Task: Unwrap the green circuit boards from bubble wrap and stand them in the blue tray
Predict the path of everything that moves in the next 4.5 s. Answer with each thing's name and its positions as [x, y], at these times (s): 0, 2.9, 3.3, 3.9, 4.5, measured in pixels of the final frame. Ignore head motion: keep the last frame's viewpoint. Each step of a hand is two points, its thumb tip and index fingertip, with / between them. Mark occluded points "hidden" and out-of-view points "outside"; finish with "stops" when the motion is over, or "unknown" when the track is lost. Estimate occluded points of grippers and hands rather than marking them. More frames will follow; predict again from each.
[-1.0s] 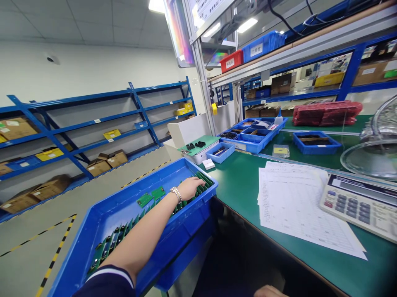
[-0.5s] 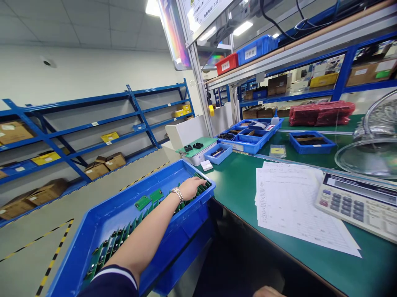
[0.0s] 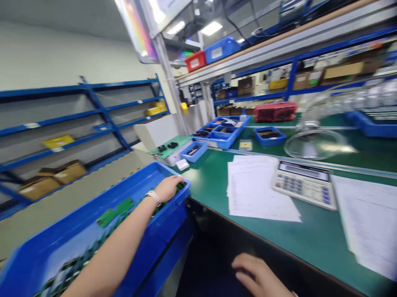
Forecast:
white desktop calculator: [304, 185] [216, 216] [218, 218] [220, 220] [218, 221]
left hand: [175, 186]/[185, 182] [181, 215]/[195, 203] unknown
right hand: [243, 266]/[237, 262] [222, 269]/[209, 251] [222, 264]/[212, 249] [232, 270]/[218, 257] [234, 277]/[224, 271]

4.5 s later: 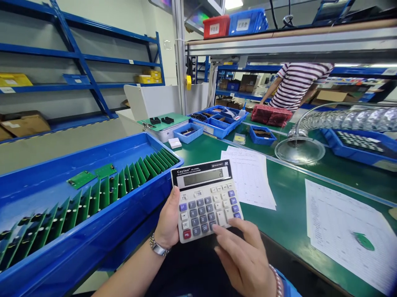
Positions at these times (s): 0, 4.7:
left hand: [178, 187]/[194, 180] [219, 134]/[217, 139]
right hand: [224, 244]/[217, 239] [283, 148]/[282, 146]

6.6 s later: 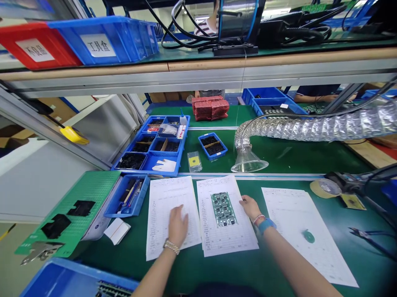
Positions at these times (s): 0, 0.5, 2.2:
paper sheets with green circuit board picture: [226, 214] [237, 218] hidden
left hand: [183, 212]/[181, 204] [215, 207]/[213, 205] unknown
right hand: [236, 198]/[237, 201] [248, 201]/[248, 205] [311, 234]/[319, 229]

